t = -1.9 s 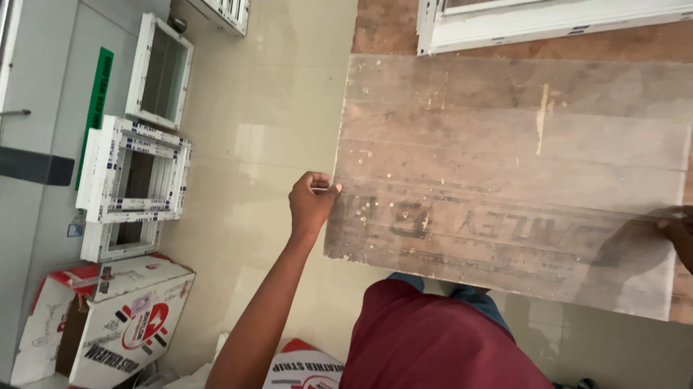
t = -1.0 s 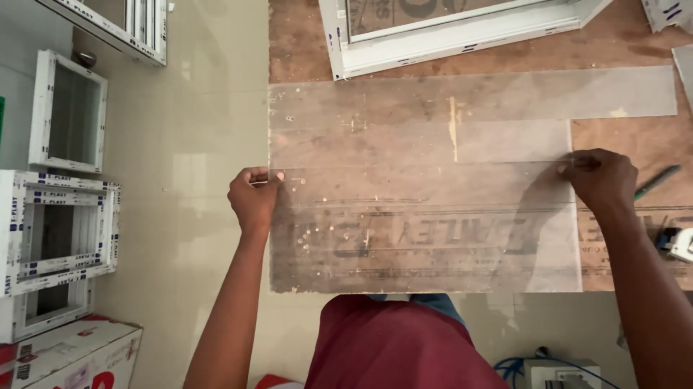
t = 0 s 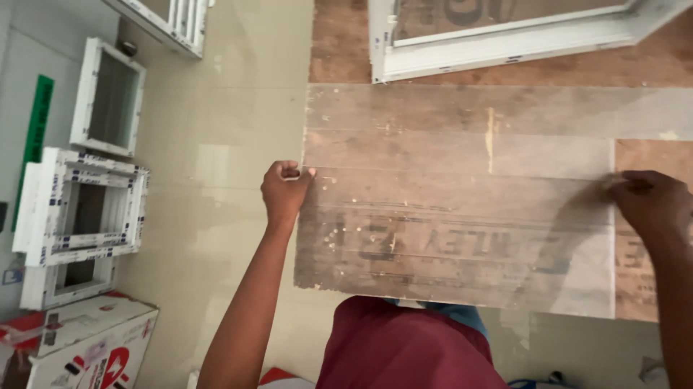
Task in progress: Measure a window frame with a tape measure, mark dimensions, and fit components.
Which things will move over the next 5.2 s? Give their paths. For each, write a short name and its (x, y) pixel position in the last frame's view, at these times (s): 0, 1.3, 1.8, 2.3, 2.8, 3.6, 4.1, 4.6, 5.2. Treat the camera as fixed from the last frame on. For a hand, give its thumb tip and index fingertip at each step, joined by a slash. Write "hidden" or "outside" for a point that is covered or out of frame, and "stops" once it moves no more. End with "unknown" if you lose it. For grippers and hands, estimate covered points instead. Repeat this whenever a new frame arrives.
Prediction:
narrow glass strip: outside outside outside outside outside outside outside (554, 229) (542, 210)
left hand: (309, 170)/(294, 166) (300, 140)/(291, 137) (297, 142)/(283, 133) (289, 156)/(279, 146) (321, 174)/(310, 164) (365, 180)/(359, 166) (565, 235)/(540, 192) (515, 206)/(505, 196) (506, 189)/(474, 170)
right hand: (606, 189)/(625, 181) (577, 171)/(592, 163) (629, 194)/(656, 169) unknown

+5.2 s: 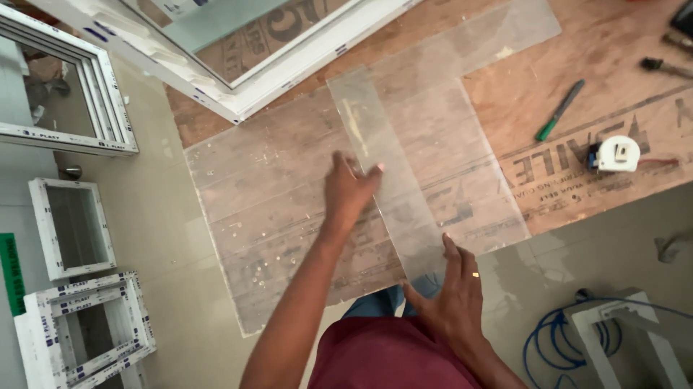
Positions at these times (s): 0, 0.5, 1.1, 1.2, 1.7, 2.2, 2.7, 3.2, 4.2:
left hand: (382, 166)/(353, 160) (377, 174)/(353, 127) (379, 182)/(352, 125) stops
right hand: (405, 284)/(449, 235) (418, 276)/(451, 251) (439, 270)/(440, 263) (438, 269)/(439, 264) (439, 269)/(440, 262) (438, 268)/(439, 262) stops

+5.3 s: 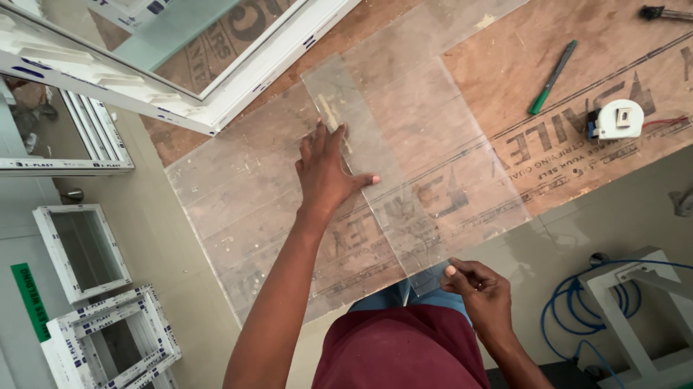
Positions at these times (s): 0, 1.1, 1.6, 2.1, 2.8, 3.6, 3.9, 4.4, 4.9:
left hand: (378, 186)/(342, 126) (377, 181)/(344, 125) (396, 191)/(361, 130) (400, 193)/(366, 129) (402, 193)/(366, 128) (404, 162)/(363, 124) stops

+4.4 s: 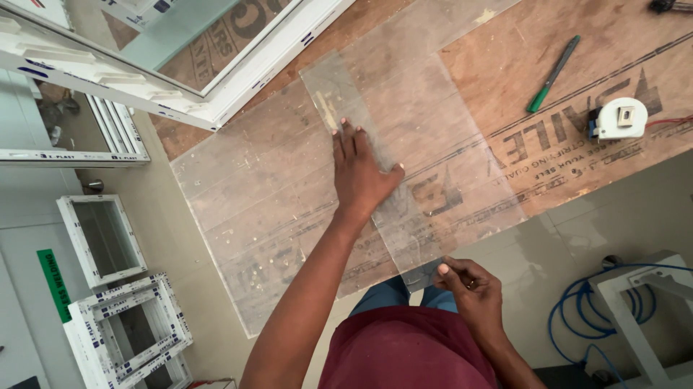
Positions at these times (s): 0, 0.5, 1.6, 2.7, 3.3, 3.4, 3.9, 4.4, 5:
thin brush with black tip: (672, 5) (672, 5) hidden (537, 40) (358, 83) (357, 85) (359, 83) (366, 105) (454, 268)
left hand: (397, 167)/(358, 129) (398, 167)/(358, 129) (392, 204)/(354, 131) (396, 215)/(364, 145) (389, 211)/(365, 145) (388, 211)/(365, 146) (377, 195)/(366, 148) (376, 186)/(365, 145) (384, 196)/(360, 143)
right hand: (443, 268)/(442, 259) (444, 268)/(443, 259) (443, 268)/(442, 260) (543, 49)/(535, 45) (376, 88)/(362, 78) (372, 90)/(360, 80) (378, 90)/(363, 83) (376, 109)/(365, 102) (464, 283)/(453, 265)

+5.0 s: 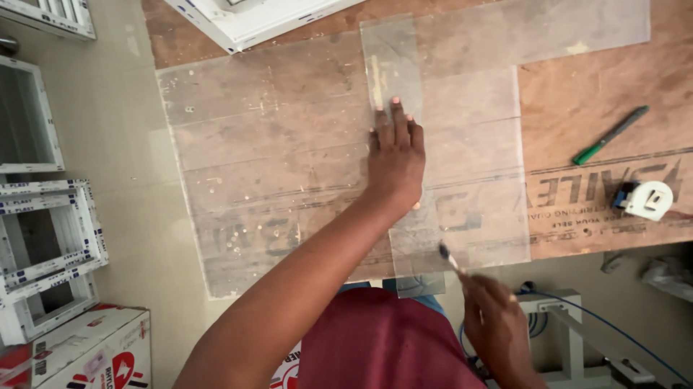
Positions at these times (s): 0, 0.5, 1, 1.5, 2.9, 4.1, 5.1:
thin brush with black tip: (462, 276) (640, 224) (686, 174) stops
metal pen-style glass cutter: hidden outside outside outside (423, 41) (405, 51) (403, 136)
left hand: (409, 182)/(408, 117) (415, 200)/(410, 117) (416, 205)/(411, 118) (415, 206)/(407, 119) (417, 177)/(415, 125) (411, 186)/(410, 126) (413, 169)/(409, 121)
right hand: (471, 293)/(465, 274) (630, 233)/(635, 231) outside outside (438, 24)/(427, 29) (424, 27)/(416, 40) (422, 109)/(422, 113)

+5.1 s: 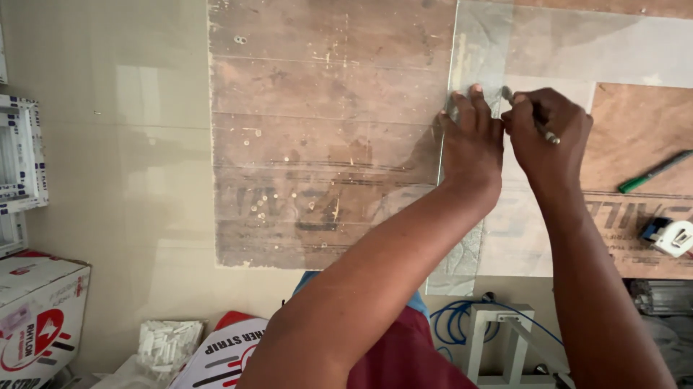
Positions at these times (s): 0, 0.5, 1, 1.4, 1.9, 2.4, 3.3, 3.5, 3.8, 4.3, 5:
narrow glass strip: (470, 140) (466, 141) (466, 141) (467, 142) (468, 142) (476, 161) outside outside outside outside outside
metal pen-style glass cutter: (532, 116) (525, 193) (517, 257) (520, 290) (551, 340) (505, 335) outside outside outside outside outside
left hand: (475, 164)/(484, 111) (488, 170)/(480, 111) (472, 158)/(482, 102) (474, 156)/(483, 98) (479, 148)/(488, 97) (479, 206)/(501, 115) outside outside outside outside (466, 297)/(496, 269)
right hand: (524, 97)/(516, 102) (510, 167)/(508, 165) (501, 237)/(499, 229) (499, 270)/(498, 261) (531, 313)/(519, 301) (474, 293)/(471, 291) outside outside outside outside (547, 322)/(559, 279)

